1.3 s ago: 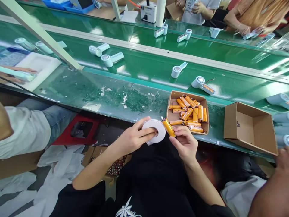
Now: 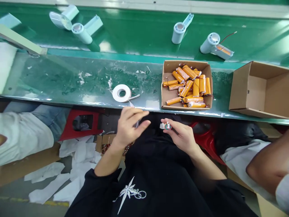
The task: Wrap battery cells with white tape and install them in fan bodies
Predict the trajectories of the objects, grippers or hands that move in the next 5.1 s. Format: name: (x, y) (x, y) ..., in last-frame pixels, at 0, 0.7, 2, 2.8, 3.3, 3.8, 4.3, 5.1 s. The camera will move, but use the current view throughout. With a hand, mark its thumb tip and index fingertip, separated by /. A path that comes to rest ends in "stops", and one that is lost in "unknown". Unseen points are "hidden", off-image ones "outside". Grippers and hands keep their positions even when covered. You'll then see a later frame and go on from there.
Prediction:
white tape roll: (121, 93) (121, 93) (121, 93) (121, 93) (121, 93) (120, 94) (124, 112) (133, 111)
orange battery cell: (166, 126) (160, 126) (206, 111) (202, 19) (205, 20) (209, 22) (217, 26) (217, 26)
light blue fan body: (181, 29) (181, 29) (206, 13) (179, 43) (179, 47) (189, 36) (224, 31) (224, 31)
left hand: (147, 119)/(147, 111) (157, 130)/(157, 129) (201, 34)/(200, 20) (173, 46)/(173, 47) (180, 38)/(180, 39) (126, 96)/(127, 92) (124, 119)/(128, 114) (133, 118)/(138, 114)
right hand: (165, 130)/(162, 121) (163, 127)/(157, 120) (206, 115)/(210, 120) (194, 30)/(195, 22) (178, 53)/(177, 50) (191, 46)/(191, 38) (137, 136)/(146, 139) (169, 79)/(168, 77)

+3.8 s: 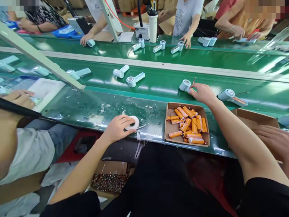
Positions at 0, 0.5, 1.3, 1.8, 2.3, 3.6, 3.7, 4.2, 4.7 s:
white tape roll: (132, 124) (134, 141) (141, 141) (143, 140) (150, 144) (132, 122) stops
orange battery cell: (210, 82) (230, 80) stops
orange battery cell: hidden hidden (171, 114) (172, 125) (175, 130) (232, 140) (227, 137) (206, 98) (175, 86)
light blue fan body: (187, 87) (222, 78) stops
light blue fan body: (135, 80) (135, 80) (135, 80) (135, 80) (135, 80) (135, 80) (156, 79) (167, 89) (170, 90)
left hand: (136, 125)/(137, 122) (131, 146)/(136, 143) (139, 147)/(144, 143) (142, 147)/(147, 143) (145, 150)/(154, 147) (146, 100)/(147, 95) (157, 90)/(156, 84) (158, 90)/(166, 91) (168, 88)/(168, 88)
right hand: (189, 92)/(188, 87) (141, 167)/(148, 171) (172, 116)/(171, 113) (174, 129)/(167, 121) (172, 136)/(172, 126) (226, 143)/(245, 143) (224, 142)/(241, 145) (202, 103)/(212, 93) (174, 91)/(173, 84)

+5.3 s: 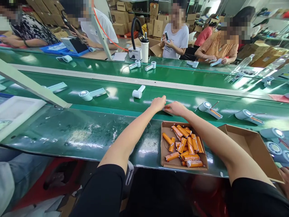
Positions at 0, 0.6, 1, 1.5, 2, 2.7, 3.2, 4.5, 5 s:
white tape roll: (125, 148) (125, 148) (125, 148) (125, 148) (125, 148) (125, 148) (125, 148) (133, 171) (145, 173)
orange battery cell: hidden hidden hidden (176, 110) hidden hidden hidden (198, 127) (198, 127)
orange battery cell: hidden hidden hidden hidden hidden hidden hidden (168, 137) (169, 164)
light blue fan body: (165, 109) (169, 109) (171, 108) (171, 107) (172, 107) (176, 108) (179, 108) (193, 116) (193, 116)
light blue fan body: (138, 92) (138, 92) (138, 92) (138, 92) (141, 93) (109, 93) (116, 110) (110, 117) (110, 117)
light blue fan body: (91, 94) (91, 94) (91, 94) (91, 94) (91, 94) (112, 98) (119, 115) (110, 132) (110, 132)
left hand: (164, 101)/(165, 100) (168, 103)/(168, 102) (170, 102)/(170, 102) (168, 101)/(168, 97) (148, 101)/(147, 93) (114, 102)/(111, 97) (118, 117)/(117, 114) (131, 181)/(137, 177) (135, 182)/(147, 178)
right hand: (166, 109)/(165, 108) (167, 110)/(167, 110) (173, 110)/(170, 110) (173, 111)/(173, 112) (175, 111)/(174, 113) (180, 112)/(178, 111) (183, 112)/(181, 110) (175, 141)/(166, 140) (168, 171)/(170, 156)

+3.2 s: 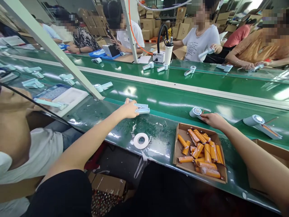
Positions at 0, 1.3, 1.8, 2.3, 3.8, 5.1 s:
white tape roll: (141, 140) (147, 165) (157, 169) (160, 174) (155, 145) (155, 145)
orange battery cell: hidden (183, 143) (181, 171) (174, 178) (220, 126) (193, 113)
light blue fan body: (197, 113) (247, 129) stops
light blue fan body: (139, 106) (132, 112) stops
light blue fan body: (140, 111) (133, 123) (133, 123) (133, 123) (179, 110) (188, 112)
left hand: (138, 113)/(137, 111) (145, 170)/(151, 168) (148, 173)/(159, 172) (152, 178)/(164, 178) (172, 108)/(175, 109) (186, 108)/(187, 110)
right hand: (202, 118)/(199, 116) (190, 146)/(180, 143) (181, 171)/(184, 157) (173, 182)/(171, 164) (215, 131)/(229, 118) (192, 114)/(190, 109)

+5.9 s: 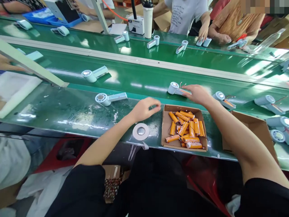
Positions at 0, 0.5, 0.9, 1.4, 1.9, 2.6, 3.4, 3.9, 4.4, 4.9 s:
white tape roll: (141, 131) (138, 142) (133, 139) (143, 147) (153, 157) (154, 160) (135, 136) stops
orange battery cell: (185, 92) (206, 98) stops
orange battery cell: hidden hidden (173, 120) (185, 135) (174, 156) (168, 166) (212, 150) (218, 117) (172, 85) (170, 91)
light blue fan body: (109, 98) (109, 98) (109, 98) (109, 98) (109, 98) (109, 98) (109, 98) (150, 89) (164, 92) (166, 91)
light blue fan body: (178, 90) (211, 97) stops
left hand: (159, 107)/(160, 106) (136, 152)/(140, 148) (130, 150)/(136, 146) (137, 157)/(147, 153) (144, 165)/(155, 165) (144, 167)/(151, 168) (125, 122)/(126, 119) (141, 91)/(144, 92) (159, 91)/(160, 92) (165, 85)/(164, 85)
right hand: (182, 93)/(180, 89) (144, 169)/(144, 169) (169, 125)/(171, 122) (182, 142)/(180, 122) (168, 157)/(170, 151) (167, 171)/(161, 150) (210, 151)/(227, 147) (214, 123)/(228, 109) (170, 85)/(170, 79) (168, 92)/(167, 89)

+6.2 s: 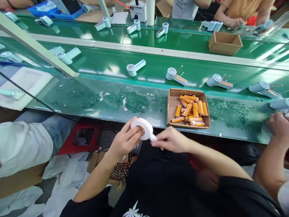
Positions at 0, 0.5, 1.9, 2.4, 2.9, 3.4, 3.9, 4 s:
white tape roll: (141, 128) (141, 122) (164, 128) (166, 141) (136, 108) stops
orange battery cell: hidden (186, 111) (176, 130) (222, 108) (214, 115) (184, 74) (167, 72) (166, 73)
light blue fan body: (135, 68) (135, 68) (135, 68) (135, 68) (154, 65) (159, 77) (162, 76) (162, 77)
left hand: (139, 134)/(143, 132) (138, 128)/(145, 126) (159, 134)/(166, 132) (162, 139)/(164, 135) (156, 74)/(154, 69) (154, 80)/(156, 81) (160, 75)/(160, 76) (161, 72)/(161, 73)
right hand: (151, 148)/(154, 148) (188, 109)/(179, 109) (176, 129)/(175, 121) (214, 112)/(218, 105) (214, 119)/(226, 112) (183, 78)/(185, 68) (166, 74)/(164, 66) (166, 76)/(163, 69)

